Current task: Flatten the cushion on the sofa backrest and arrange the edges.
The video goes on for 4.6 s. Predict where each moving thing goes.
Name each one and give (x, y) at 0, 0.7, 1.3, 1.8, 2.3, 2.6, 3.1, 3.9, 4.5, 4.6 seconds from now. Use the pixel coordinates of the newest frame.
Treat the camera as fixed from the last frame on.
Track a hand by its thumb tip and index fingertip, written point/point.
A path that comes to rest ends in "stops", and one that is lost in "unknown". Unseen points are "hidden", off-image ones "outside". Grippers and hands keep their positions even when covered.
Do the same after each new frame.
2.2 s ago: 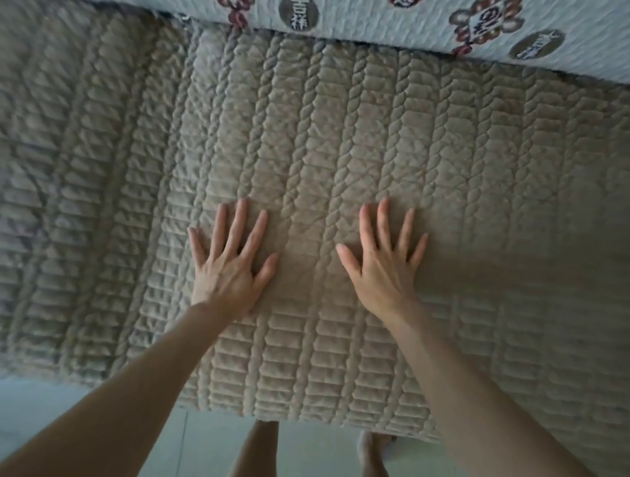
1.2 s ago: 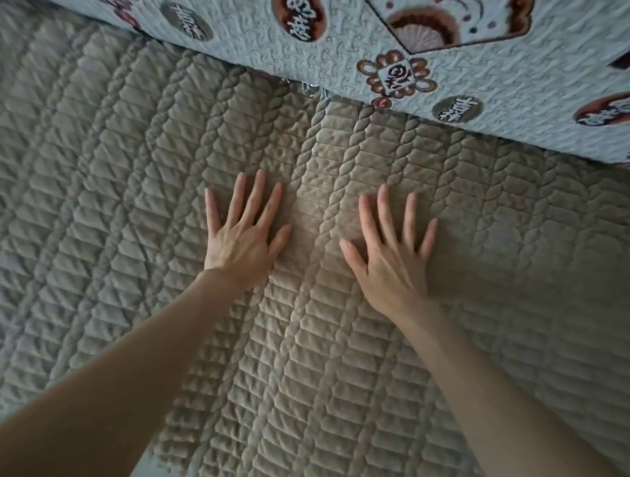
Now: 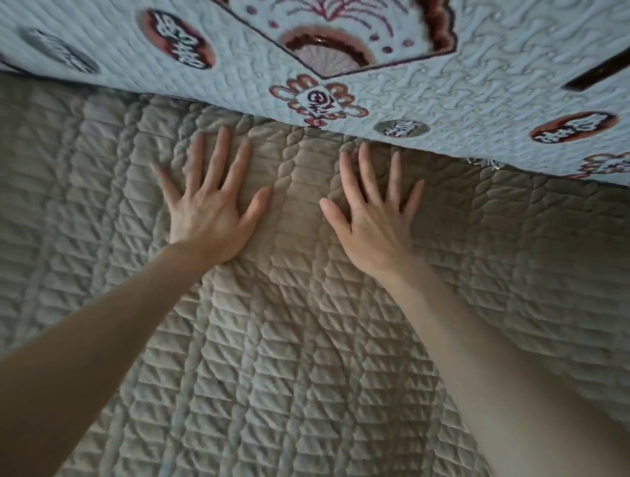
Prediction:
left hand: (269, 185)/(247, 135) (177, 167)/(144, 115) (149, 139)/(130, 86) (66, 99)/(57, 64) outside outside outside outside outside outside
right hand: (323, 197)/(344, 148) (226, 176)/(250, 124) (190, 147)/(223, 104) (134, 133)/(167, 93) (39, 113)/(71, 80) outside/(27, 82) outside outside outside outside

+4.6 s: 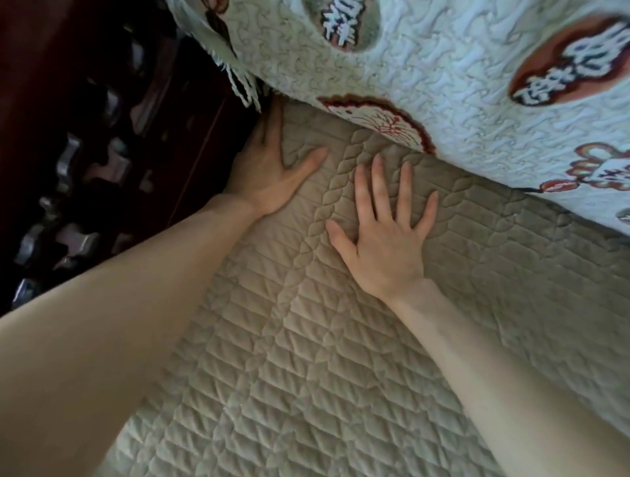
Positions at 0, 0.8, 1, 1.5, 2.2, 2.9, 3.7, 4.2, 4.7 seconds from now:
left hand: (323, 146)/(273, 90) (310, 185)/(266, 128) (314, 182)/(273, 119) (325, 160)/(270, 100) (275, 275)/(229, 215) (403, 446)/(389, 383) outside/(544, 466) outside/(498, 449) outside
right hand: (330, 219)/(362, 167) (304, 246)/(347, 185) (301, 255)/(344, 193) (291, 256)/(343, 190) (301, 338)/(338, 274) (438, 462)/(469, 410) outside outside outside

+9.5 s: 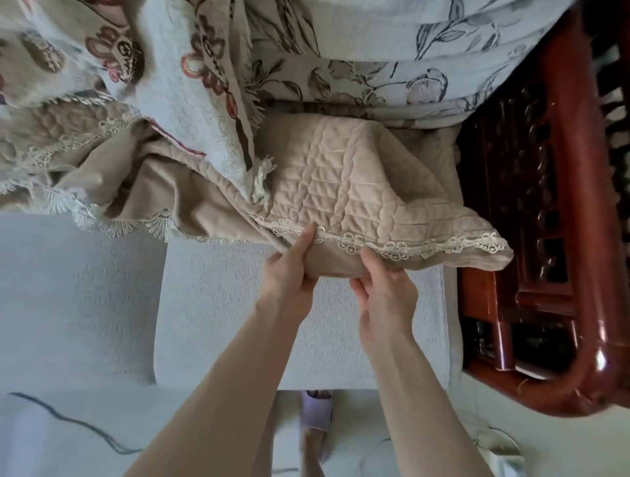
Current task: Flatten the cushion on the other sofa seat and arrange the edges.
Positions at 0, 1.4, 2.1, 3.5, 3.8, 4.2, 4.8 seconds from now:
beige quilted seat cover with lace trim: (266, 192) (277, 246) (300, 272) (257, 269) (250, 267) (246, 274) (244, 278)
left hand: (319, 230)/(318, 241) (300, 328)/(301, 333) (354, 400)/(349, 392) (227, 394)/(242, 396) (190, 381)/(207, 374) (185, 401)/(195, 402) (115, 374)/(130, 368)
right hand: (359, 248)/(366, 251) (344, 354)/(347, 362) (422, 407)/(439, 421) (253, 403)/(250, 404) (254, 398)/(258, 400) (197, 401)/(204, 398) (186, 404)/(196, 392)

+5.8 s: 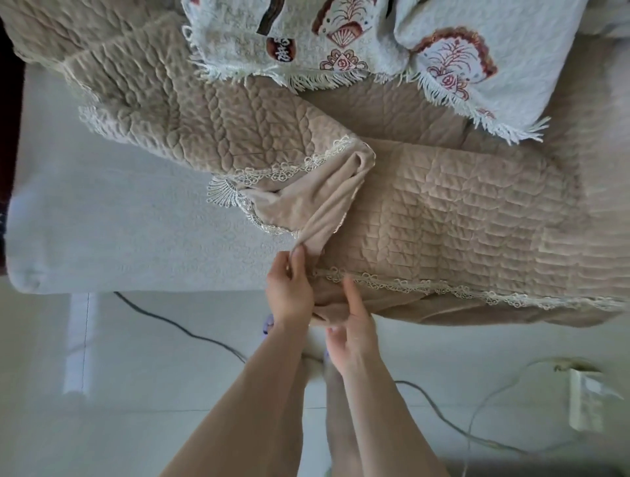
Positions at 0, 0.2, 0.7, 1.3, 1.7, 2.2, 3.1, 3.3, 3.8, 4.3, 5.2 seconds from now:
beige quilted seat cover with lace trim: (369, 192) (355, 193) (356, 195) (342, 197) (336, 200) (327, 194) (300, 194) (294, 193) (273, 199) (257, 202) (272, 192)
left hand: (298, 246)/(303, 266) (271, 267)/(292, 278) (296, 231)/(291, 242) (258, 249)/(262, 258) (236, 277)/(244, 271) (171, 278)/(188, 265) (79, 249)/(132, 250) (63, 262)/(80, 256) outside/(18, 253) outside (57, 220)/(37, 202)
right hand: (339, 277)/(331, 276) (318, 279)/(307, 283) (319, 293)/(323, 297) (308, 299)/(315, 292) (259, 300)/(262, 290) (229, 288)/(239, 279) (136, 272)/(150, 266) (135, 285)/(152, 277) (96, 294)/(106, 292) (82, 318)/(107, 318) (107, 206)/(137, 188)

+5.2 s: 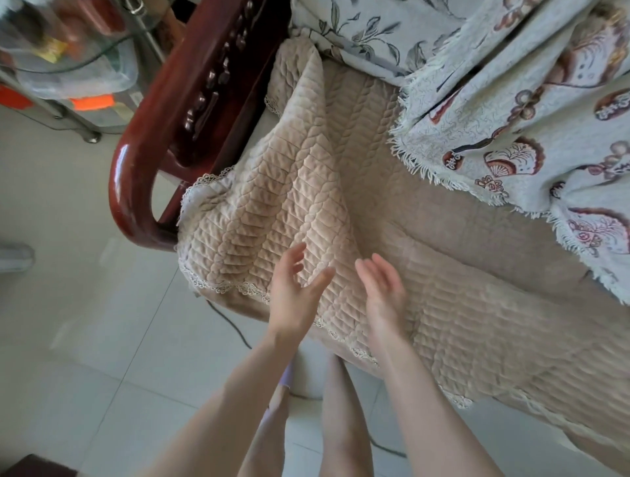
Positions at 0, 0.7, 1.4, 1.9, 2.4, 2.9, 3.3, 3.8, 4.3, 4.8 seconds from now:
beige quilted seat cover with lace trim: (404, 266) (404, 266) (364, 241) (361, 237) (347, 224) (347, 211) (350, 200) (350, 203) (354, 204) (349, 201)
left hand: (332, 264)/(306, 239) (343, 202)/(317, 174) (331, 207)/(311, 200) (315, 214)/(290, 207) (289, 171)/(260, 143) (281, 151)/(259, 150) (261, 153)/(234, 158) (255, 177)/(222, 143) (290, 140)/(268, 125) (288, 128)/(270, 120)
right hand: (356, 261)/(369, 251) (371, 183)/(382, 169) (363, 187)/(367, 188) (380, 166)/(384, 166) (304, 108)/(318, 81) (288, 107)/(283, 72) (279, 82)/(272, 61) (278, 101)/(283, 76) (291, 91)/(285, 85) (283, 86)/(279, 78)

